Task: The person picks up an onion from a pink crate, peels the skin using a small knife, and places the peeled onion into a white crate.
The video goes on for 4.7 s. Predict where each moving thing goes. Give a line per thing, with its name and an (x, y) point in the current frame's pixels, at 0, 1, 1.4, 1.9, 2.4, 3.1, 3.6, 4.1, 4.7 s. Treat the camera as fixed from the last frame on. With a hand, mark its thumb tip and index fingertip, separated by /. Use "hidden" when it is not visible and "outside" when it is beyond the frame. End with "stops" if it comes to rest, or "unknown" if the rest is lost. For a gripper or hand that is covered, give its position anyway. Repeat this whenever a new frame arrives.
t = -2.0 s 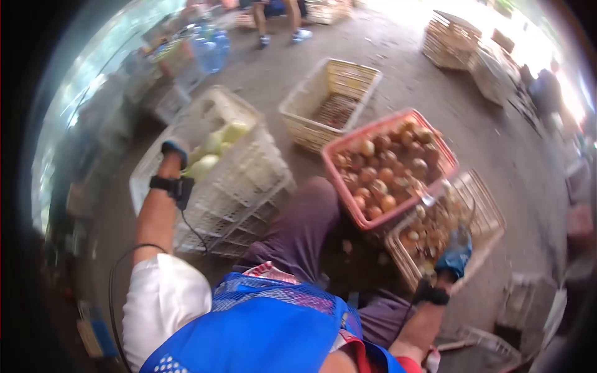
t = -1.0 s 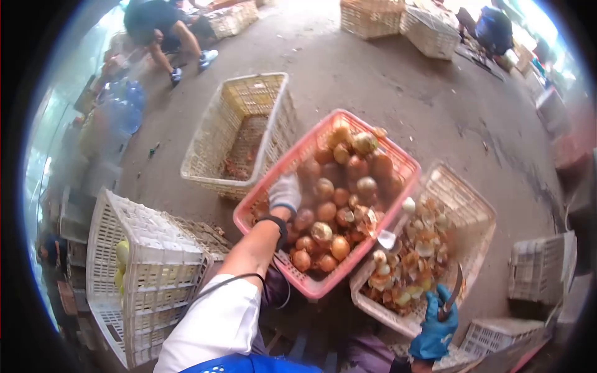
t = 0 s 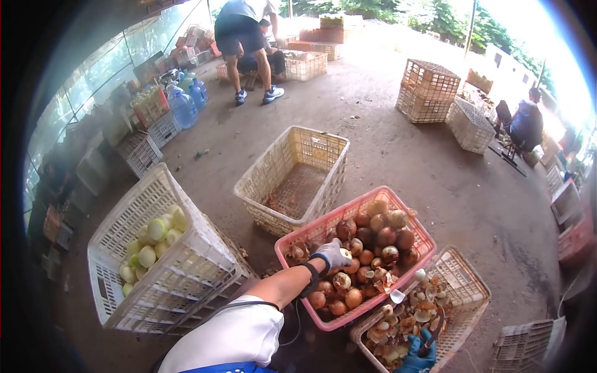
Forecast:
small curved knife: (437, 330) (412, 329) (405, 332) (399, 339) (396, 341) (398, 342) (404, 335) (403, 340) (442, 341)
large yellow onion: (343, 255) (402, 305) (400, 308) (391, 306) (388, 307) (387, 319) (384, 315) (382, 334) (392, 340)
left hand: (350, 265)/(337, 247) (398, 320)/(408, 290) (403, 315)/(410, 297) (391, 326)/(398, 294) (388, 325)/(397, 297) (393, 319)/(396, 314) (390, 325)/(392, 308) (379, 350)/(394, 326) (385, 357)/(409, 329)
right hand: (417, 340)/(422, 338) (401, 340)/(410, 333) (396, 341)/(403, 332) (401, 340)/(402, 332) (400, 343)/(401, 334) (403, 345)/(409, 335) (394, 339)/(399, 332) (395, 343)/(402, 335) (410, 343)/(409, 339)

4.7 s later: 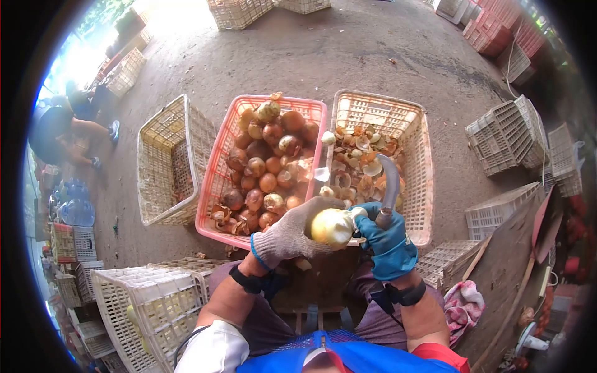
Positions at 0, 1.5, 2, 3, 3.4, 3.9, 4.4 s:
small curved knife: (391, 186) (363, 204) (324, 221) (327, 218) (329, 213) (336, 203) (342, 210)
large yellow onion: (331, 228) (313, 206) (321, 213) (322, 219) (325, 222) (297, 196) (283, 184)
left hand: (339, 250)/(339, 203) (318, 221)/(313, 181) (329, 233)/(320, 193) (336, 236)/(315, 189) (337, 239)/(317, 186) (310, 212)/(296, 179) (278, 191)/(286, 164)
right hand: (355, 215)/(352, 211) (360, 213)/(363, 192) (350, 226)/(344, 202) (357, 225)/(348, 200) (364, 220)/(358, 196) (332, 226)/(331, 220) (342, 221)/(345, 210)

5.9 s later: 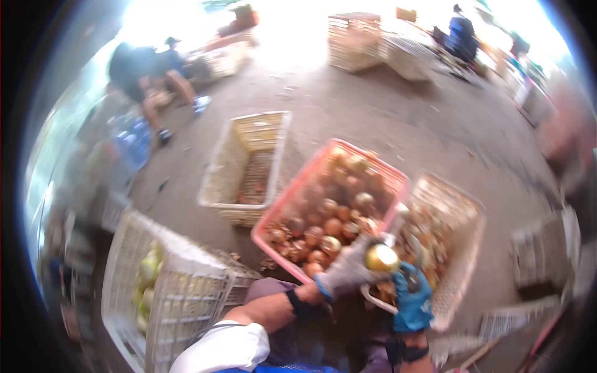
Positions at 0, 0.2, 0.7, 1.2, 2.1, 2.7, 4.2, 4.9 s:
small curved knife: (407, 270) (426, 261) (437, 258) (424, 271) (401, 274) (393, 268) (400, 277) (392, 269)
large yellow onion: (382, 259) (384, 272) (387, 275) (381, 254) (381, 249) (375, 246) (374, 252) (379, 251)
left hand: (389, 276)/(385, 243) (388, 289)/(390, 259) (390, 294)/(390, 260) (373, 253)/(387, 239) (370, 249)/(383, 234) (378, 253)/(382, 231) (379, 268)/(380, 235) (379, 257)/(382, 236)
right hand: (397, 275)/(399, 268) (403, 276)/(406, 269) (410, 273)/(407, 273) (418, 276)/(422, 270) (404, 281)/(410, 265) (382, 283)/(383, 276) (401, 283)/(403, 270) (400, 280)/(407, 271)

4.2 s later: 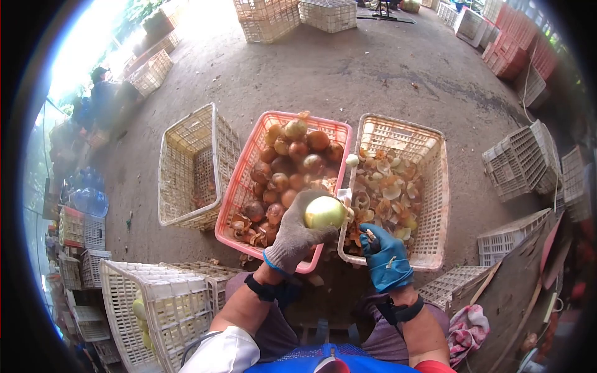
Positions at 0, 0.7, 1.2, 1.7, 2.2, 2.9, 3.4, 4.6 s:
small curved knife: (366, 231) (355, 226) (382, 203) (398, 200) (394, 205) (356, 228) (363, 216) (373, 214)
large yellow onion: (325, 214) (329, 212) (345, 225) (347, 225) (348, 223) (329, 210) (332, 209) (346, 229)
left hand: (336, 230)/(326, 195) (328, 219)/(329, 194) (354, 242)/(343, 202) (347, 230)/(346, 208) (343, 226)/(350, 206) (321, 215)/(330, 196) (336, 219)/(326, 193) (357, 251)/(345, 205)
right hand: (368, 238)/(366, 224) (367, 235)/(372, 222) (365, 227)/(369, 220) (376, 221)/(376, 224) (387, 223)/(392, 219) (379, 238)/(373, 210) (359, 240)/(357, 228) (371, 238)/(371, 233)

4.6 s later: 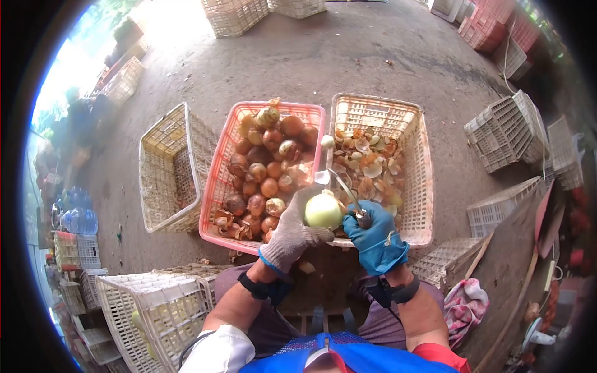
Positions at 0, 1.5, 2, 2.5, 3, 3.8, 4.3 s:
small curved knife: (349, 194) (384, 196) (391, 205) (352, 206) (356, 200) (337, 185) (331, 209)
large yellow onion: (323, 213) (324, 209) (327, 212) (315, 205) (323, 210) (305, 198) (296, 195)
left hand: (337, 234)/(319, 188) (330, 223)/(318, 183) (337, 223)/(327, 191) (336, 221)/(308, 172) (338, 228)/(315, 178) (314, 212)/(305, 174) (319, 214)/(284, 167)
right hand: (349, 219)/(349, 214) (375, 207)/(377, 202) (383, 204)/(390, 195) (339, 218)/(349, 194) (352, 211)/(358, 211) (327, 216)/(332, 190) (341, 212)/(340, 191)

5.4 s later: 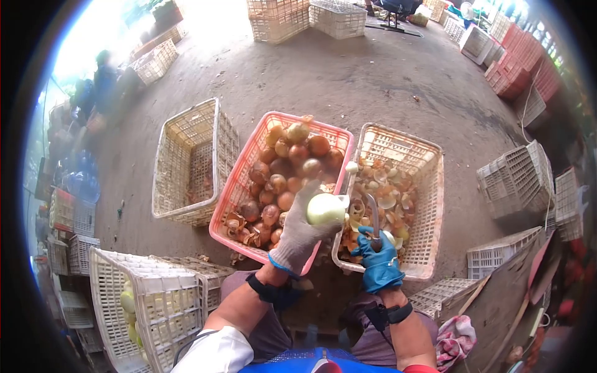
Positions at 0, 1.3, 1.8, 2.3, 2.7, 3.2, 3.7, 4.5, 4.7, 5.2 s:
small curved knife: (374, 214) (380, 213) (405, 211) (408, 211) (410, 215) (395, 210) (398, 207) (384, 210) (399, 208) (354, 231)
large yellow onion: (326, 211) (108, 320) hidden hidden hidden hidden hidden hidden hidden hidden
small brown onion with pale patch: (288, 220) (288, 220) (288, 220) (289, 224) (291, 215) (322, 221) (367, 223) (361, 224) (358, 227) (340, 223)
left hand: (341, 221)/(320, 186) (104, 327)/(107, 305) (234, 213)/(234, 206) (291, 223)/(292, 213) (295, 213)/(293, 216) (323, 220)/(323, 215) (364, 243)/(364, 213) (352, 231)/(357, 211) (351, 235)/(358, 217) (346, 237)/(343, 213)
right hand: (359, 237)/(361, 231) (357, 238)/(355, 235) (374, 240)/(376, 225) (380, 235)/(381, 224) (381, 236)/(384, 224) (370, 236)/(376, 221) (373, 235)/(381, 223) (363, 237)/(376, 215) (368, 236)/(373, 220) (380, 239)/(372, 222)

